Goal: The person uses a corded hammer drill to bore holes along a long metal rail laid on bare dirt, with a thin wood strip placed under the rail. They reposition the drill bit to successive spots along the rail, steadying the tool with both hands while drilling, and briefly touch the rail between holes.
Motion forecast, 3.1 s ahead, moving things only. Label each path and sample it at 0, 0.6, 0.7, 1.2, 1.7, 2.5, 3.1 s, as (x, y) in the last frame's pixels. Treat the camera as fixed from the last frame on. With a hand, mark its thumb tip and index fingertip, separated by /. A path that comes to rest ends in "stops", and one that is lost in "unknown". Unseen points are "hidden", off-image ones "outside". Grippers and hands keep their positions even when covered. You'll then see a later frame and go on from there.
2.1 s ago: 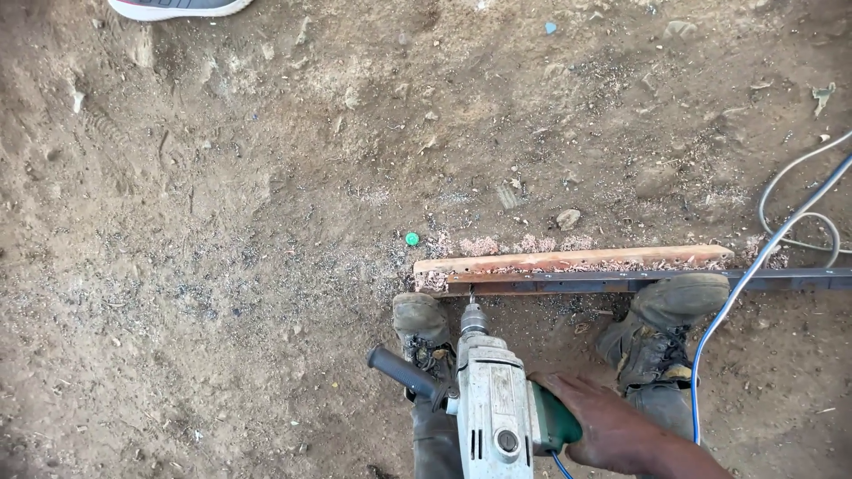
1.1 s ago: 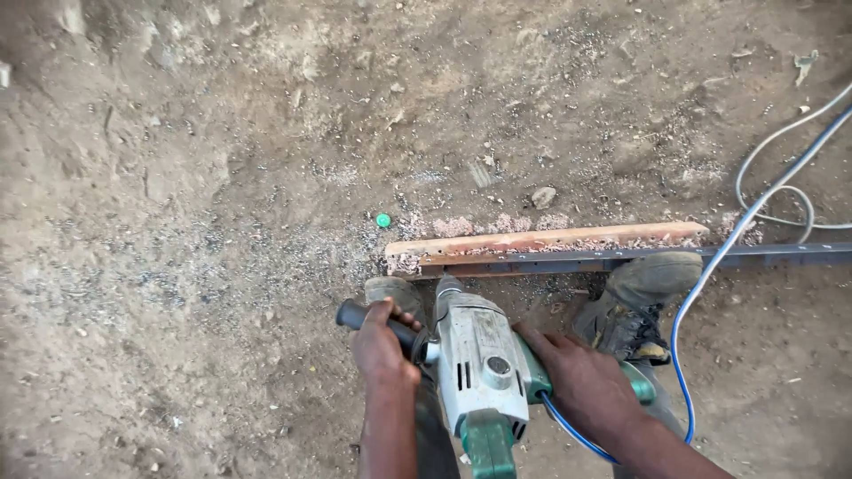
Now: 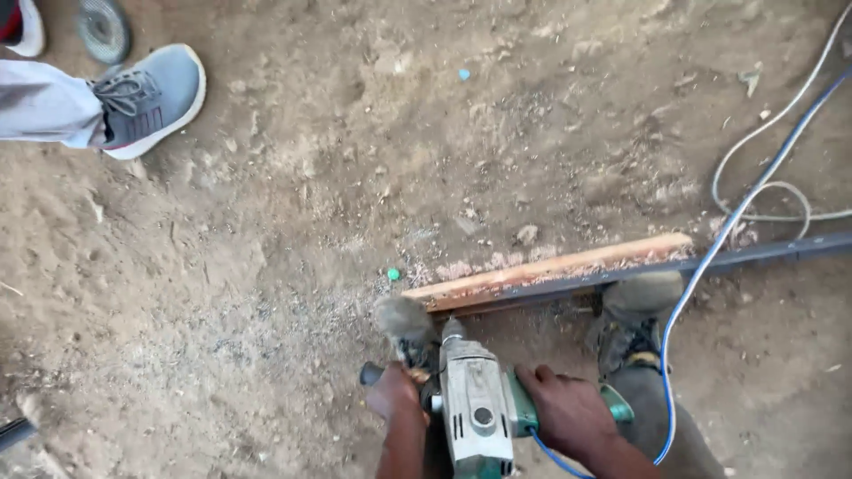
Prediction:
gray and green corded hammer drill: (475, 402) (475, 407) (475, 409) (471, 409) (464, 402) (475, 401) (509, 425)
left hand: (401, 369)/(407, 372) (397, 368)/(398, 367) (398, 366)/(399, 365) (397, 375)/(396, 364) (395, 368)/(393, 361) (404, 364)/(407, 368) (434, 371)/(432, 369)
right hand: (542, 413)/(521, 375) (532, 413)/(515, 369) (531, 412)/(516, 370) (527, 412)/(512, 373) (527, 413)/(513, 374) (530, 406)/(512, 380) (577, 443)/(551, 389)

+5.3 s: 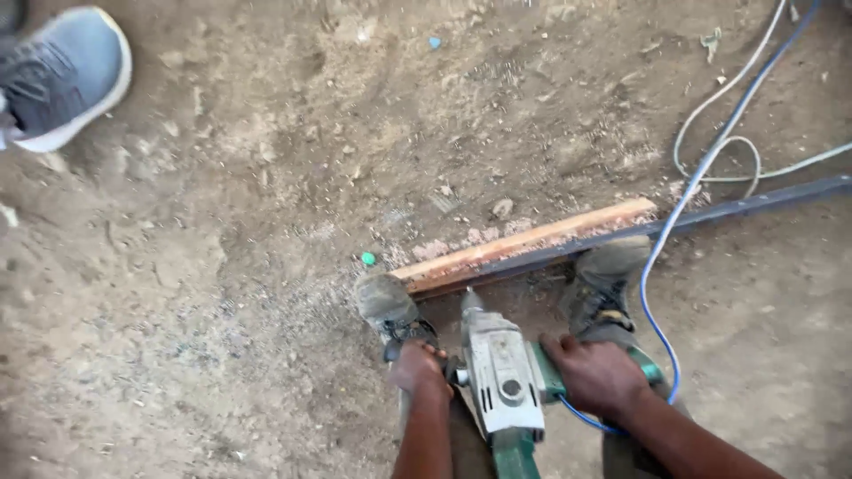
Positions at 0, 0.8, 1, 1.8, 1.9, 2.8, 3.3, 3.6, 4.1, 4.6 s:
gray and green corded hammer drill: (502, 377) (497, 376) (519, 369) (557, 380) (557, 379) (561, 379) (565, 383) (564, 381) (556, 383) (559, 363)
left hand: (434, 402)/(404, 395) (435, 358)/(429, 344) (428, 344)/(428, 346) (473, 340)/(475, 342) (475, 339)/(476, 341) (475, 336)/(478, 336) (477, 335)/(482, 334) (477, 334)/(481, 341) (472, 342)/(471, 338) (472, 340)/(471, 332)
right hand: (569, 379)/(545, 343) (571, 369)/(539, 330) (578, 375)/(543, 334) (620, 386)/(593, 340) (623, 386)/(594, 338) (627, 388)/(596, 340) (625, 387)/(597, 340) (627, 386)/(596, 339) (625, 384)/(597, 341) (631, 362)/(599, 318)

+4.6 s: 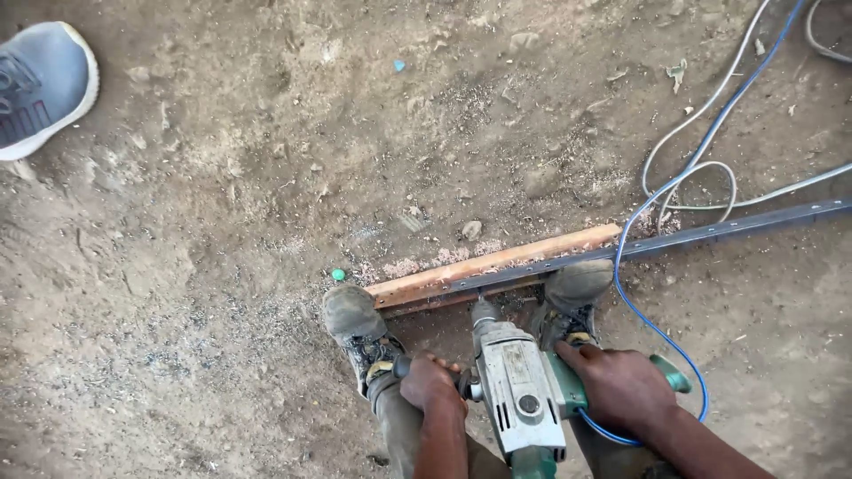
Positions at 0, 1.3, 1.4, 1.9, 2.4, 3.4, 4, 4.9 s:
gray and green corded hammer drill: (518, 389) (515, 378) (516, 377) (519, 390) (560, 394) (560, 392) (563, 384) (552, 368)
left hand: (434, 361)/(435, 353) (445, 370)/(448, 370) (456, 350)/(455, 362) (440, 368)/(440, 370) (472, 354)/(472, 349) (475, 341)/(476, 339) (472, 350)/(475, 341) (470, 359)/(466, 362)
right hand: (588, 391)/(560, 345) (582, 372)/(554, 339) (582, 374)/(555, 341) (599, 384)/(564, 348) (634, 411)/(599, 356) (630, 404)/(602, 354) (638, 382)/(605, 340) (637, 368)/(612, 337)

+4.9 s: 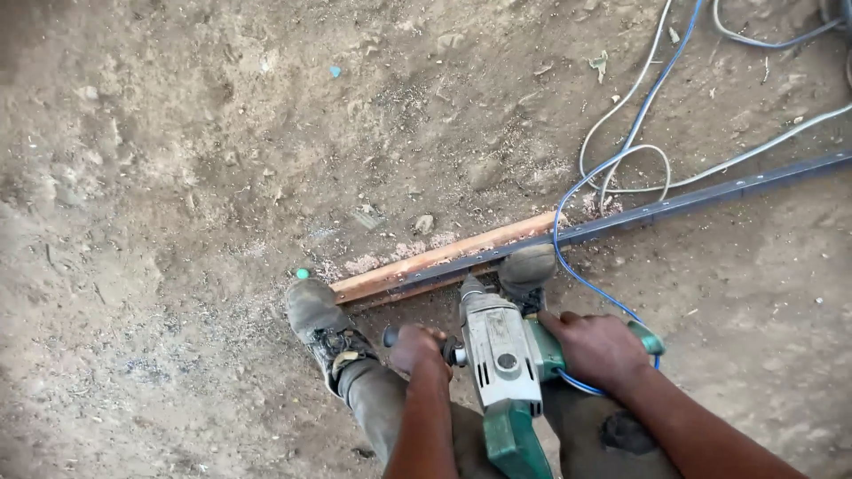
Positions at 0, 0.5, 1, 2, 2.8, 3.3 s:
gray and green corded hammer drill: (501, 353) (511, 352) (508, 365) (596, 449) (566, 366) (571, 358)
left hand: (431, 349)/(427, 352) (436, 347)/(434, 351) (435, 331)/(432, 332) (482, 376)/(482, 378) (477, 327)/(474, 327) (482, 314)/(482, 311)
right hand: (570, 349)/(550, 321) (571, 344)/(548, 316) (564, 351)/(547, 322) (665, 469)/(637, 397) (634, 375)/(598, 326) (637, 365)/(601, 317)

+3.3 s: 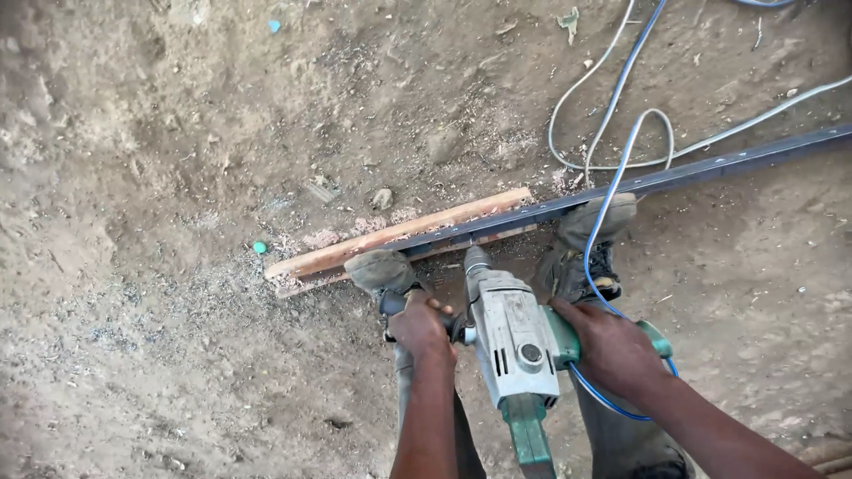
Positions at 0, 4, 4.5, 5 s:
gray and green corded hammer drill: (515, 341) (503, 312) (524, 336) (561, 333)
left hand: (427, 294)/(428, 291) (425, 306)/(436, 310) (436, 311)/(446, 316) (473, 295)/(473, 293)
right hand: (583, 349)/(551, 299) (576, 301)/(550, 272) (609, 338)/(571, 297) (647, 348)/(603, 293)

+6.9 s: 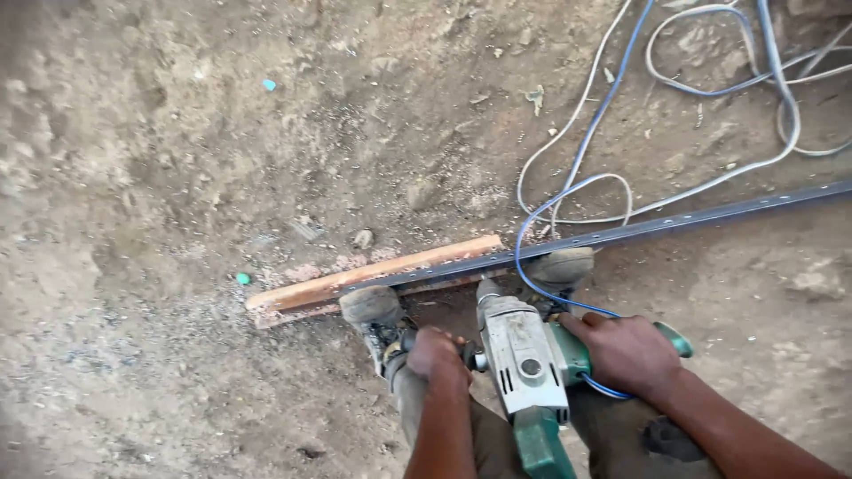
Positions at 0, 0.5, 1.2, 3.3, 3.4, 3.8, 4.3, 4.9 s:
gray and green corded hammer drill: (523, 357) (517, 343) (532, 439) hidden hidden (500, 451) (473, 455) (492, 437)
long dark metal rail: (559, 246) (559, 246) (559, 246) (296, 306) (302, 306) (337, 273) (318, 283) (290, 302)
left hand: (420, 367)/(420, 355) (458, 344)/(451, 338) (436, 395)/(433, 406) unknown
right hand: (581, 350)/(556, 315) (572, 344)/(552, 309) (625, 437)/(563, 385) (333, 294)/(342, 286) (369, 290)/(370, 264) (502, 265)/(513, 244) (472, 269)/(496, 271) (421, 286)/(442, 267)

